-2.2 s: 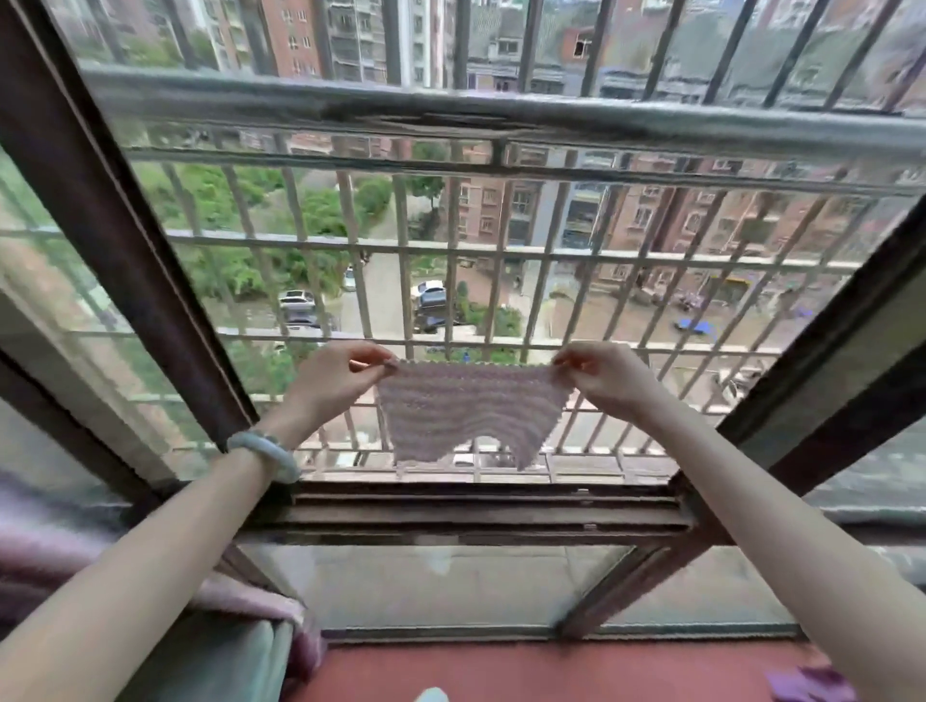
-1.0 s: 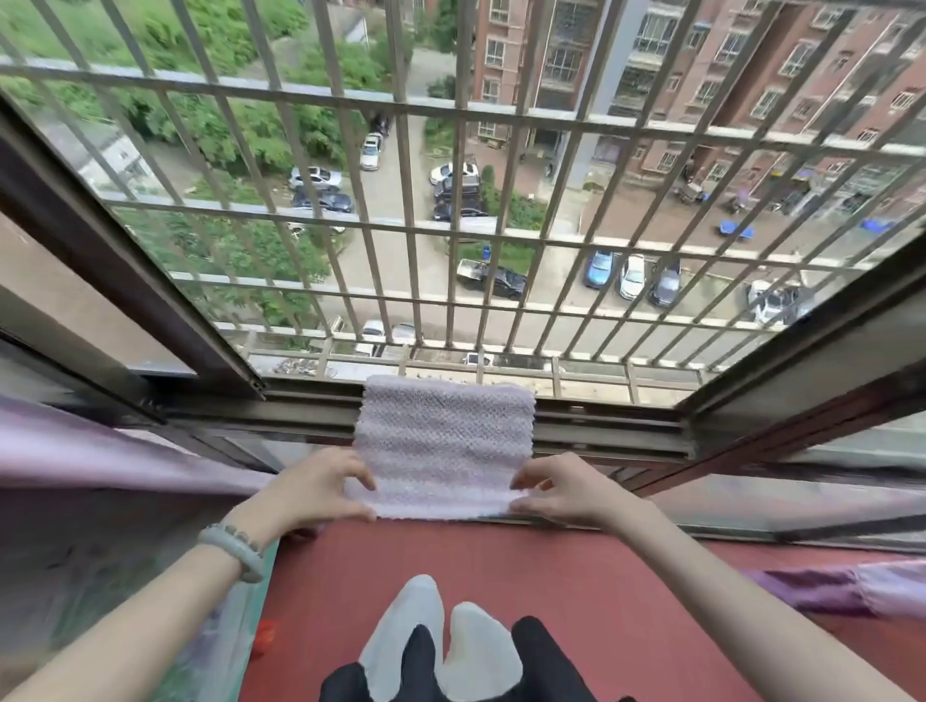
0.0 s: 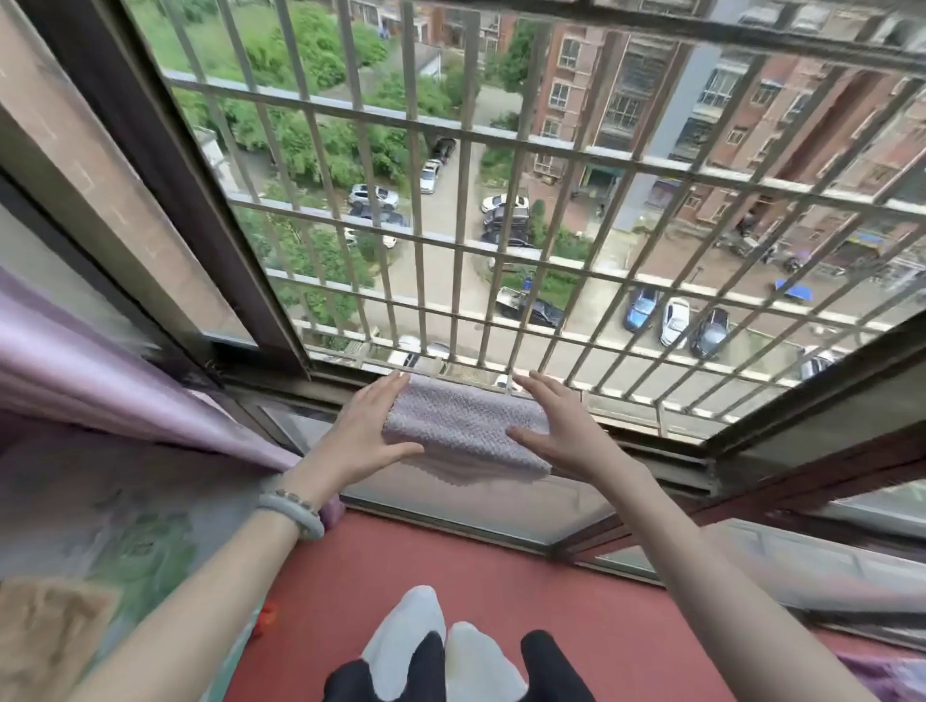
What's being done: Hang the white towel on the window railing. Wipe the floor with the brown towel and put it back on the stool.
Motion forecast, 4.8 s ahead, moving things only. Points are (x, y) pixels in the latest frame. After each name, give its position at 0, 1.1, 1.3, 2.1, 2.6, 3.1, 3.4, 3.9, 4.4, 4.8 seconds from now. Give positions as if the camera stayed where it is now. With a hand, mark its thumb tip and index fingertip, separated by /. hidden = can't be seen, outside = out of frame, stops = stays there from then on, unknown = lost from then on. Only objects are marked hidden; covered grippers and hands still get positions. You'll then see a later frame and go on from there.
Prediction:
brown towel: (51, 634) (51, 634) (51, 634) (51, 634) (51, 634) (51, 634) (44, 653) outside outside outside
left hand: (425, 442)/(406, 368) outside outside outside outside outside outside outside outside unknown
right hand: (506, 427)/(512, 371) outside outside outside outside (32, 670)/(109, 630) (39, 667)/(59, 664) outside outside outside

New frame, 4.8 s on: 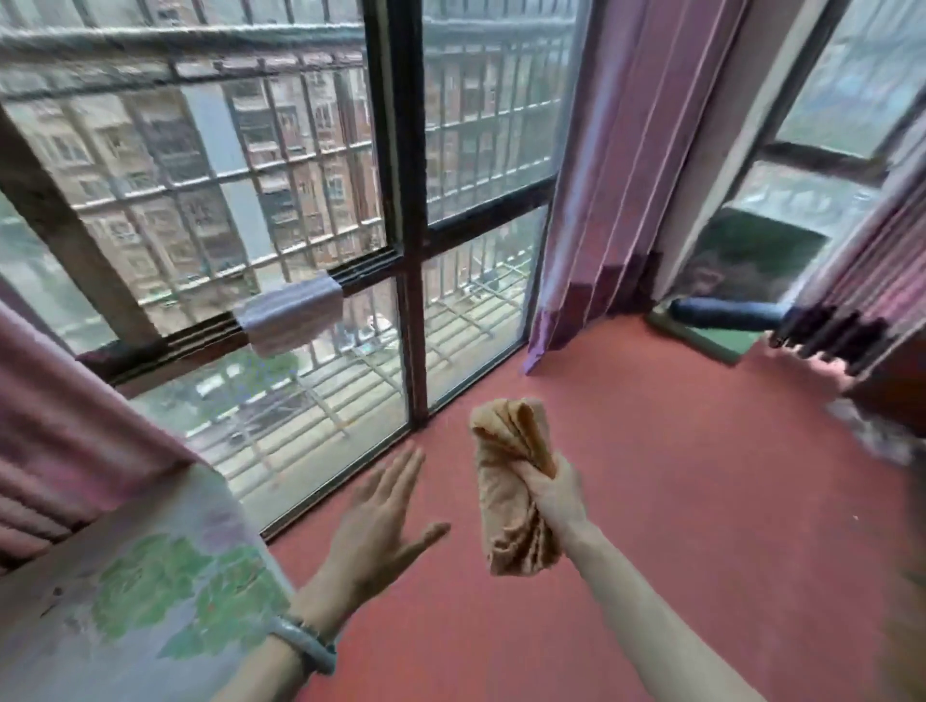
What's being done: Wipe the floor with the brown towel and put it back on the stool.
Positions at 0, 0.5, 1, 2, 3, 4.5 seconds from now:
brown towel: (517, 483) (815, 474) outside outside (921, 246) (716, 396)
left hand: (451, 521)/(424, 459) (667, 448)/(624, 369) (786, 379)/(769, 320) outside (907, 265)/(872, 240) (739, 464)/(725, 470)
right hand: (509, 467)/(514, 457) (820, 453)/(826, 446) outside outside (919, 239)/(908, 236) (714, 394)/(711, 390)

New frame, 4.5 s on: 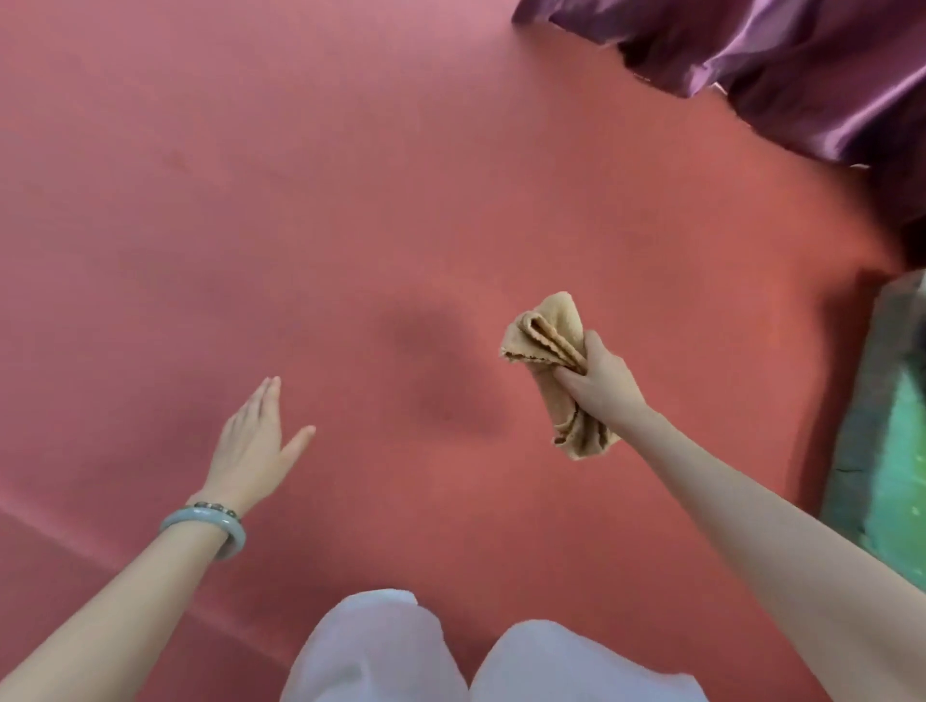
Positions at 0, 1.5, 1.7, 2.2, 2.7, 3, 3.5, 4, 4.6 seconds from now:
brown towel: (557, 375) (339, 321) (340, 307) (439, 232) (368, 262) (462, 261) (385, 391) (465, 374) (528, 346)
left hand: (310, 426)/(272, 376) (331, 405)/(270, 340) (330, 403)/(269, 339) (328, 398)/(260, 336) (327, 399)/(261, 337) (331, 403)/(263, 339) (333, 403)/(268, 341) (334, 407)/(269, 343) (326, 404)/(278, 346)
right hand: (558, 366)/(578, 361) (336, 322)/(344, 302) (339, 300)/(350, 283) (438, 223)/(452, 207) (361, 257)/(375, 240) (459, 257)/(469, 240) (383, 390)/(384, 364) (469, 378)/(469, 353) (522, 341)/(530, 320)

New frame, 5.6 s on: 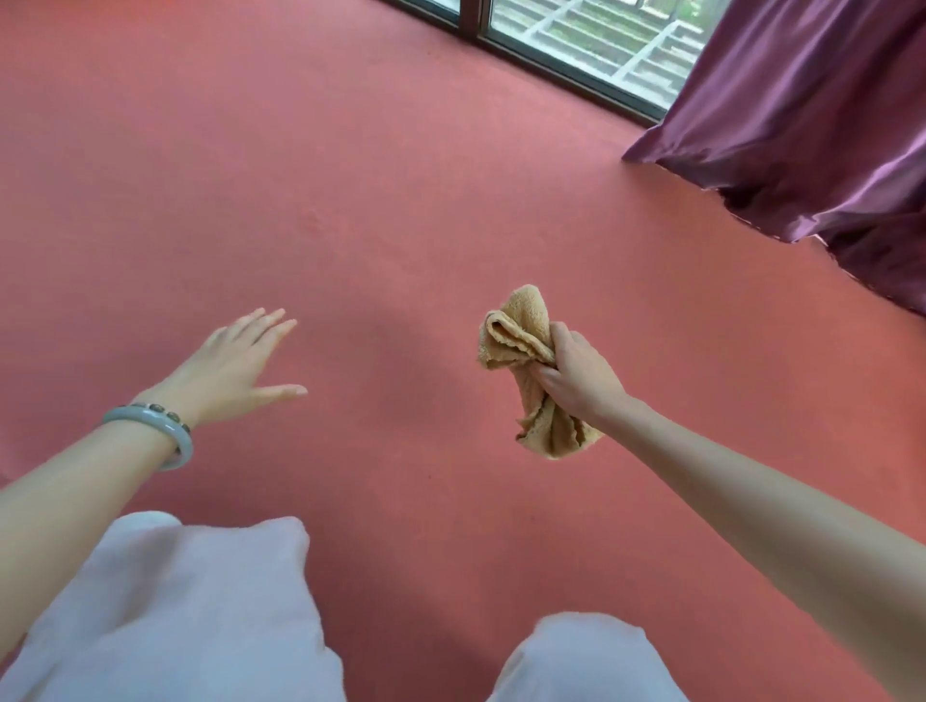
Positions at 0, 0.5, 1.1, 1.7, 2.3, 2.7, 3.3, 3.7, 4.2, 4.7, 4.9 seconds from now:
brown towel: (532, 371) (478, 341) (473, 399) (383, 374) (320, 314) (464, 314) (260, 258) (441, 256) (228, 233) (414, 262) (349, 278)
left hand: (305, 387)/(293, 313) (267, 357)/(286, 318) (285, 355)/(302, 327) (271, 343)/(279, 301) (274, 322)/(282, 286) (265, 329)/(260, 282) (251, 329)/(247, 281) (242, 340)/(246, 276) (250, 344)/(247, 279) (249, 347)/(248, 279) (239, 333)/(234, 275)
right hand: (532, 359)/(547, 352) (477, 329)/(500, 329) (471, 395)/(492, 388) (381, 373)/(401, 361) (323, 317)/(331, 305) (470, 305)/(485, 302) (262, 258)/(271, 249) (444, 245)/(461, 242) (227, 230)/(237, 222) (417, 249)/(430, 243) (348, 278)/(356, 259)

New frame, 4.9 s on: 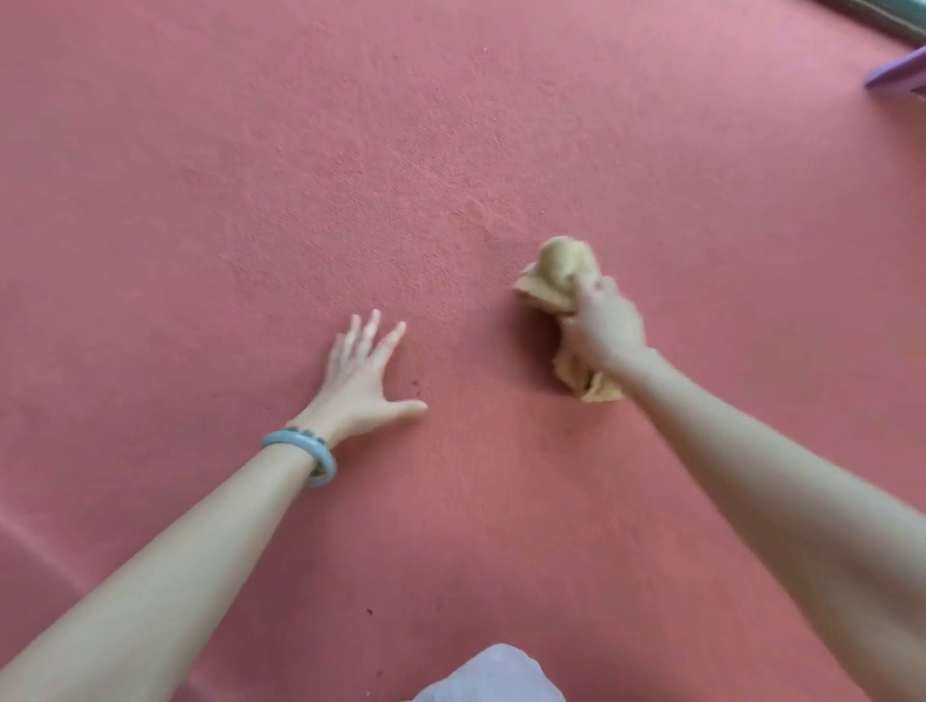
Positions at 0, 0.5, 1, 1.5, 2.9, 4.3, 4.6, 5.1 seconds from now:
brown towel: (567, 311) (339, 458) (427, 300) (310, 321) (411, 118) (156, 172) (207, 122) (260, 74)
left hand: (424, 404)/(399, 316) (234, 399)/(205, 342) (261, 408)/(189, 325) (249, 415)/(179, 337) (266, 255)/(198, 217) (155, 185)/(72, 129) (164, 231)/(62, 161) (114, 192)/(37, 181)
right hand: (571, 313)/(571, 280) (339, 454)/(346, 422) (425, 294)/(438, 273) (306, 316)/(319, 291) (401, 82)/(407, 80) (145, 156)/(137, 153) (195, 111)/(203, 100) (237, 73)/(254, 33)

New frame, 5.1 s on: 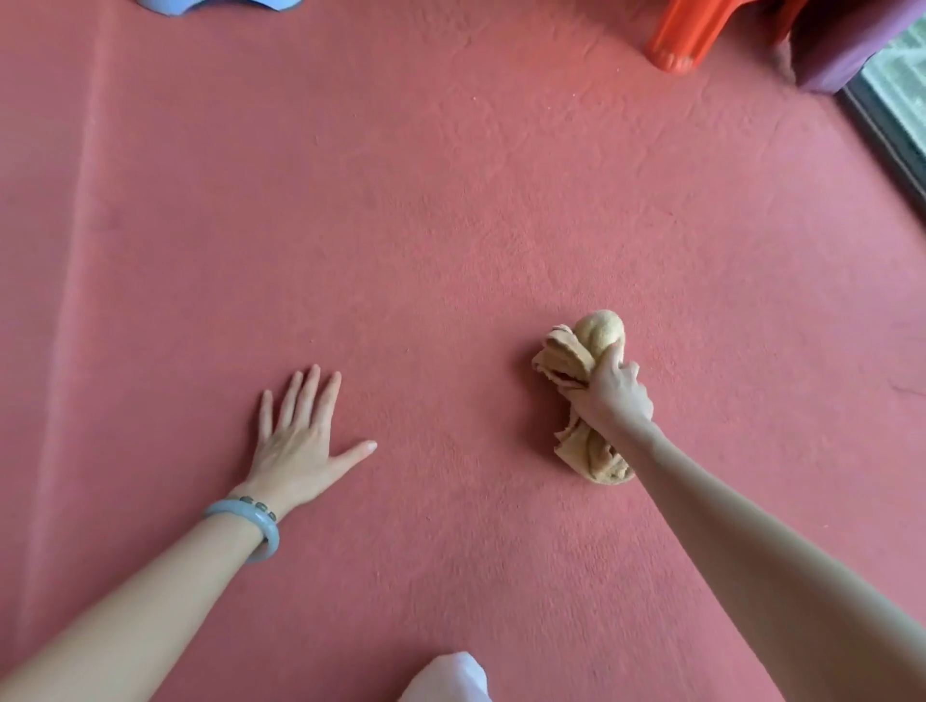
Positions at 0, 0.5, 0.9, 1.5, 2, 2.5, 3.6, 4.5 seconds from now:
brown towel: (584, 394) (374, 361) (505, 312) (430, 252) (425, 216) (478, 187) (609, 292) (383, 305)
left hand: (377, 435)/(332, 365) (350, 436)/(310, 382) (356, 399)/(321, 339) (374, 436)/(336, 325) (373, 436)/(336, 325) (372, 435)/(335, 324) (375, 434)/(338, 323) (281, 518)/(210, 404)
right hand: (565, 382)/(610, 354) (380, 364)/(379, 319) (499, 314)/(518, 282) (443, 237)/(438, 224) (424, 208)/(433, 188) (485, 155)/(488, 165) (620, 286)/(615, 269) (386, 286)/(369, 266)

